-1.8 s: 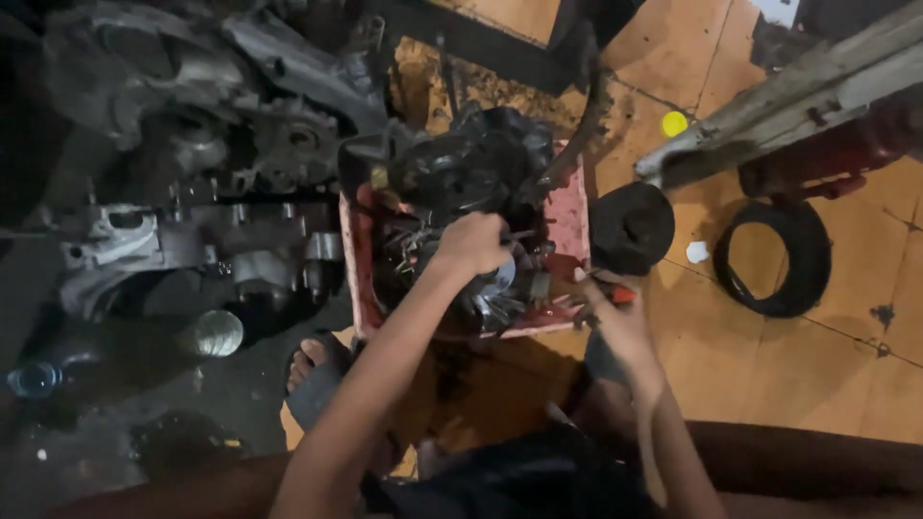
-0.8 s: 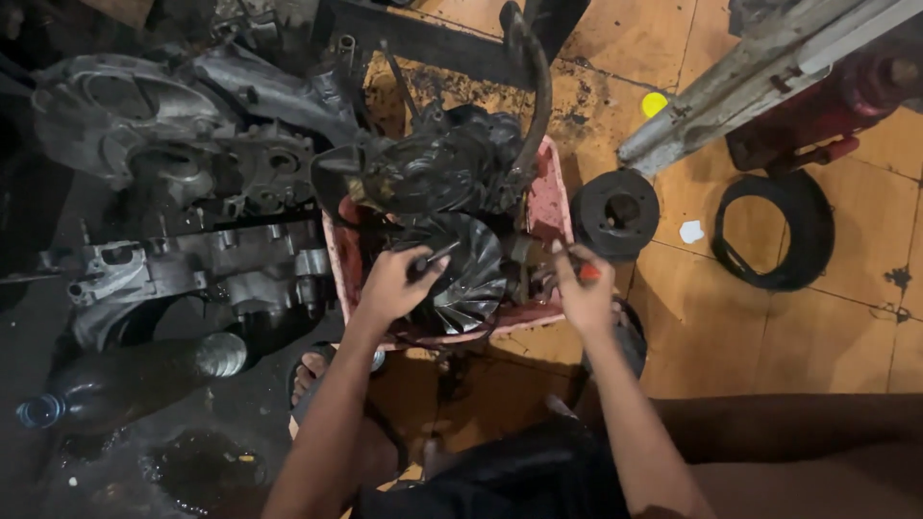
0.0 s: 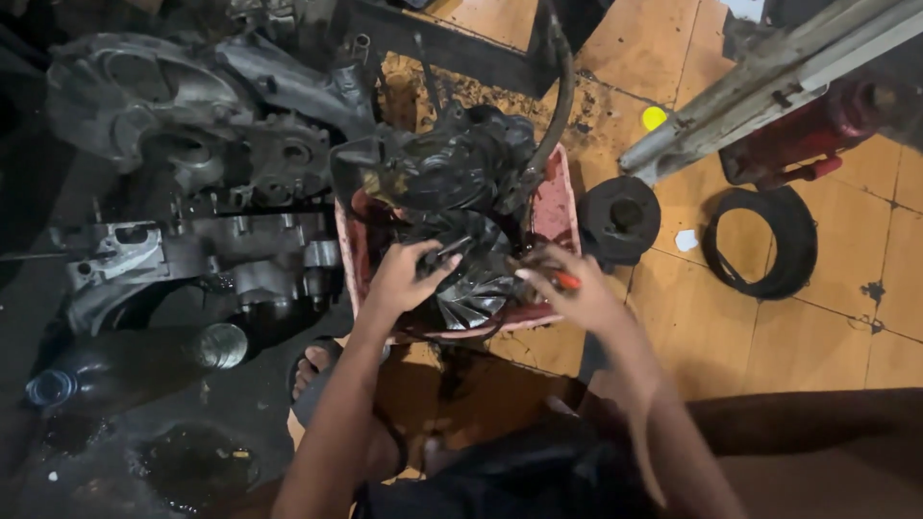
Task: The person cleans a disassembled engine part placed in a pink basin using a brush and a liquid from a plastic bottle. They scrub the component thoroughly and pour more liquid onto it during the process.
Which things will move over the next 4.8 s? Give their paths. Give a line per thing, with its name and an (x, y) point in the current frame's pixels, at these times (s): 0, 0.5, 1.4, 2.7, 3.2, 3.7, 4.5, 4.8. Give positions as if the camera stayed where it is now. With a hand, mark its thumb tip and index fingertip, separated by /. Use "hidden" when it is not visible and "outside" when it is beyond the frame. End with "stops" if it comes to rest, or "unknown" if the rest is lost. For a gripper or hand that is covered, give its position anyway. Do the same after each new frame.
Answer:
paintbrush with orange-tipped handle: (541, 272) (548, 249) (553, 235) (521, 223) (516, 215) (506, 207) (487, 204) (484, 205)
left hand: (450, 268)/(443, 270) (452, 267)/(444, 267) (451, 269)/(444, 269) (445, 268)/(433, 251) stops
right hand: (525, 283)/(521, 269) (554, 263)/(553, 247) (557, 244)/(559, 231) (503, 226)/(519, 222) (499, 202)/(505, 203) (492, 206)/(502, 202) (468, 224)/(482, 222) (468, 215)/(478, 210)

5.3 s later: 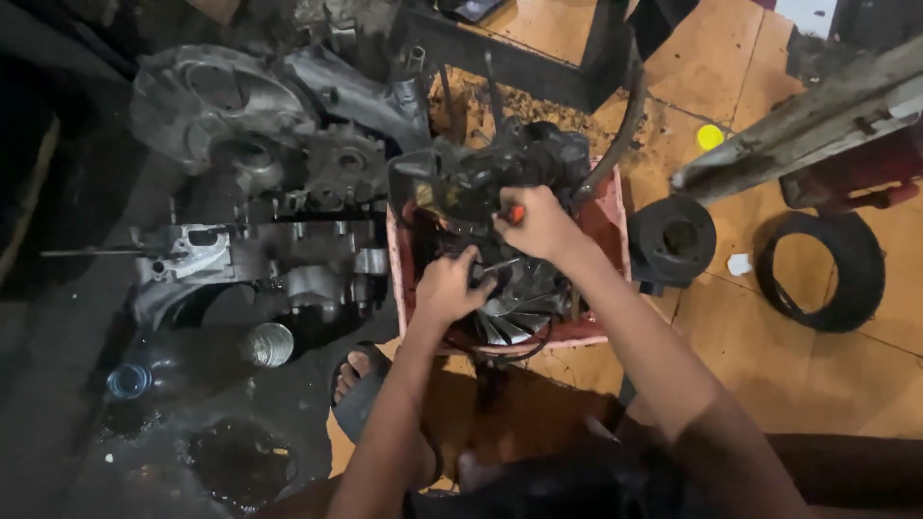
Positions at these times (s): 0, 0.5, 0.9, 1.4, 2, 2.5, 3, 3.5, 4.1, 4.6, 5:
paintbrush with orange-tipped handle: (512, 221) (503, 217) (500, 225) (498, 226) (477, 215) (459, 228) (462, 213) (457, 232) (530, 232) (504, 333) (491, 348)
left hand: (491, 285)/(475, 258) (493, 285)/(475, 255) (495, 286)/(478, 255) (493, 286)/(475, 252) (493, 293)/(476, 256) (500, 304)/(473, 256) (461, 247)/(461, 246) (434, 232)/(447, 263) (440, 229)/(448, 262) (453, 216)/(460, 253) (457, 214)/(461, 250)
right hand: (498, 227)/(504, 224) (499, 224)/(502, 219) (494, 233)/(499, 230) (490, 237)/(486, 229) (474, 223)/(476, 224) (448, 242)/(454, 239) (450, 233)/(456, 227) (456, 244)/(449, 243) (512, 250)/(510, 239) (512, 354)/(501, 318) (512, 366)/(487, 336)

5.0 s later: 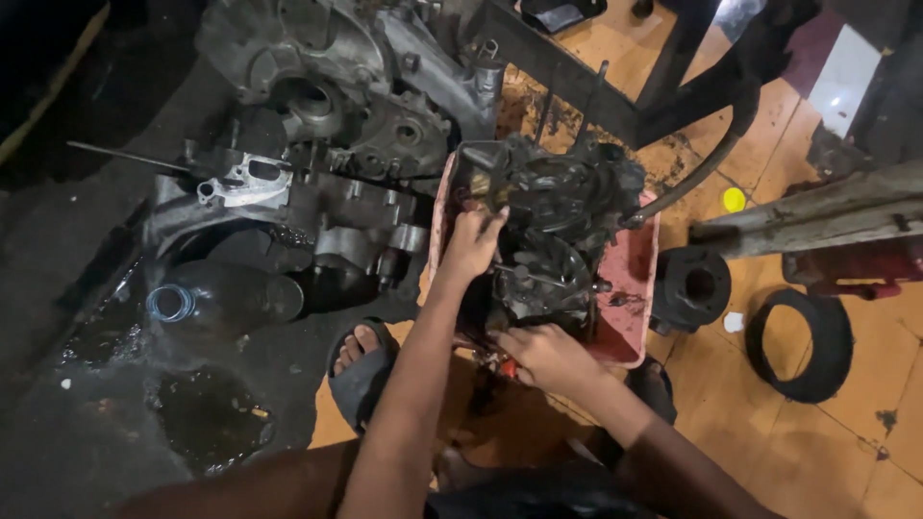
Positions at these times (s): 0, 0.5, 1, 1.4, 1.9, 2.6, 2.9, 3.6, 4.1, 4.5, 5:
paintbrush with orange-tipped handle: (502, 350) (531, 345) (603, 286) (599, 283) (590, 300) (597, 270) (581, 241) (518, 219) (521, 222) (580, 221) (532, 359)
round finned metal flywheel assembly: (544, 288) (543, 293) (541, 302) (541, 298) (541, 301) (541, 309) (543, 305) (544, 300) (542, 301) (541, 300) (546, 294)
left hand: (505, 211)/(498, 248) (509, 218)/(502, 243) (512, 225)/(503, 242) (511, 226)/(503, 242) (514, 227)/(506, 239) (510, 227)/(497, 248) stops
right hand: (519, 372)/(501, 337) (545, 358)/(534, 350) (584, 273)/(597, 278) (580, 273)/(590, 272) (577, 293)/(587, 292) (590, 260)/(600, 265) (563, 248)/(573, 243) (502, 225)/(509, 222) (508, 223)/(512, 230) (569, 217)/(575, 226) (543, 389)/(523, 356)

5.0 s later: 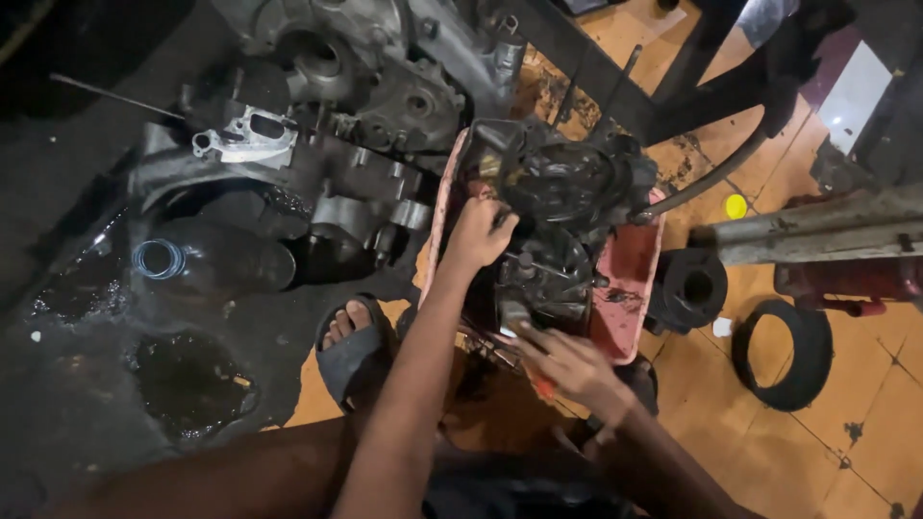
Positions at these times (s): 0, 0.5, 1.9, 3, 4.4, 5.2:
paintbrush with orange-tipped handle: (526, 346) (510, 330) (577, 326) (555, 319) (566, 313) (572, 312)
round finned metal flywheel assembly: (544, 283) (543, 282) (537, 290) (534, 285) (562, 297) (582, 308)
left hand: (512, 217)/(501, 234) (514, 217)/(502, 230) (537, 232)/(519, 249) (525, 210)/(512, 222) (660, 235)/(630, 245) (590, 317)/(566, 323)
right hand: (536, 378)/(517, 343) (507, 331)/(503, 326) (575, 316)/(581, 318) (559, 307)/(566, 317) (569, 296)/(571, 304) (572, 296)/(573, 301)

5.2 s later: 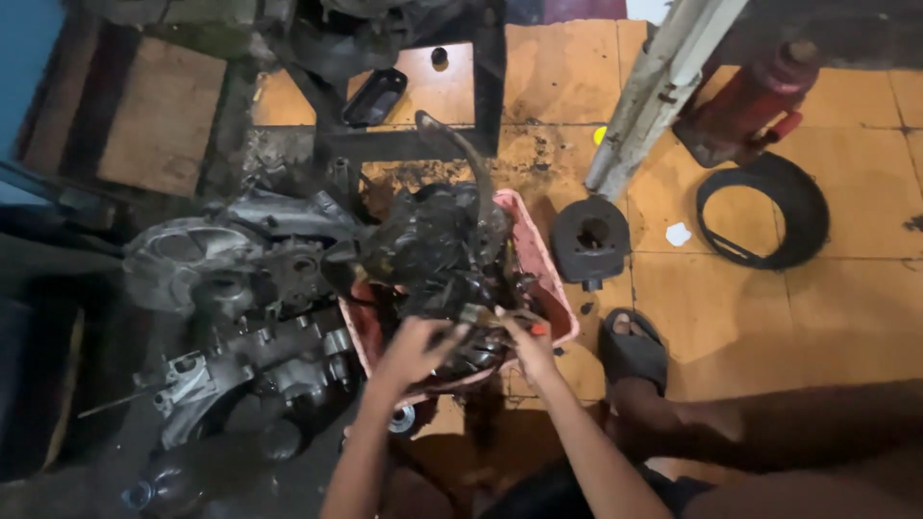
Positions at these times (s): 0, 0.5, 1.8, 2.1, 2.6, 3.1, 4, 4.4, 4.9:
paintbrush with orange-tipped handle: (505, 321) (494, 327) (469, 294) (476, 281) (489, 311) (499, 317) (503, 330) (506, 296) (487, 318)
left hand: (464, 333)/(459, 347) (414, 288)/(415, 294) (480, 370)/(461, 358) (457, 372)/(448, 366) (411, 345)/(407, 335) (405, 345)/(404, 332) (401, 341)/(402, 325) (414, 335)/(407, 318) (411, 342)/(404, 324)
right hand: (493, 311)/(501, 312) (486, 314)/(497, 315) (457, 291)/(462, 286) (464, 282)/(464, 273) (486, 316)/(483, 309) (494, 319)/(493, 314) (502, 342)/(496, 329) (497, 305)/(493, 301) (480, 328)/(474, 320)

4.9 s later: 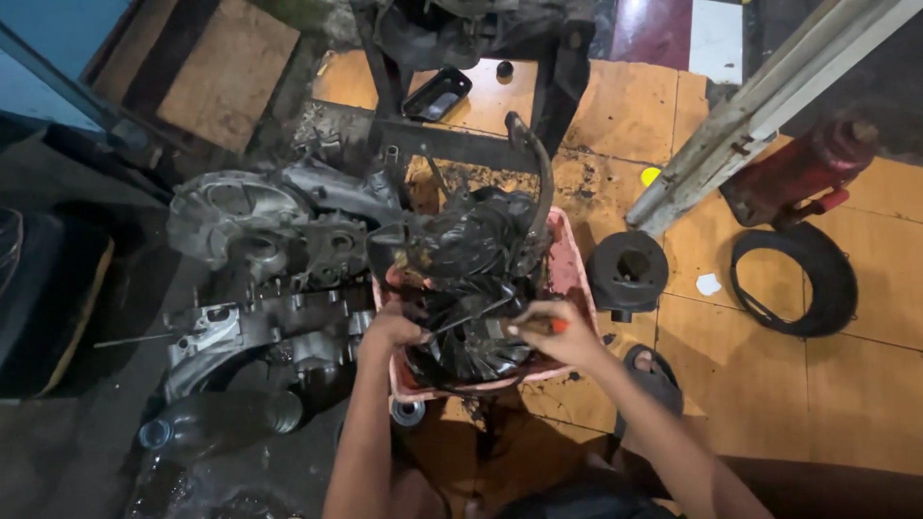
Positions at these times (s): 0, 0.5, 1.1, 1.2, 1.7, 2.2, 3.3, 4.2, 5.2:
paintbrush with orange-tipped handle: (525, 327) (537, 333) (528, 354) (542, 322) (553, 321) (535, 341) (548, 324) (542, 343) (561, 325)
left hand: (433, 338)/(427, 320) (430, 329)/(421, 305) (421, 331)/(423, 319) (426, 342)/(421, 316) (450, 350)/(427, 336) (457, 359)/(429, 333) (471, 341)/(457, 340) stops
right hand: (516, 336)/(512, 326) (530, 344)/(526, 333) (523, 361)/(523, 352) (528, 330)/(532, 320) (544, 322)/(546, 312) (523, 347)/(524, 340) (535, 323)/(536, 319) (537, 349)/(551, 351) (547, 325)/(558, 319)

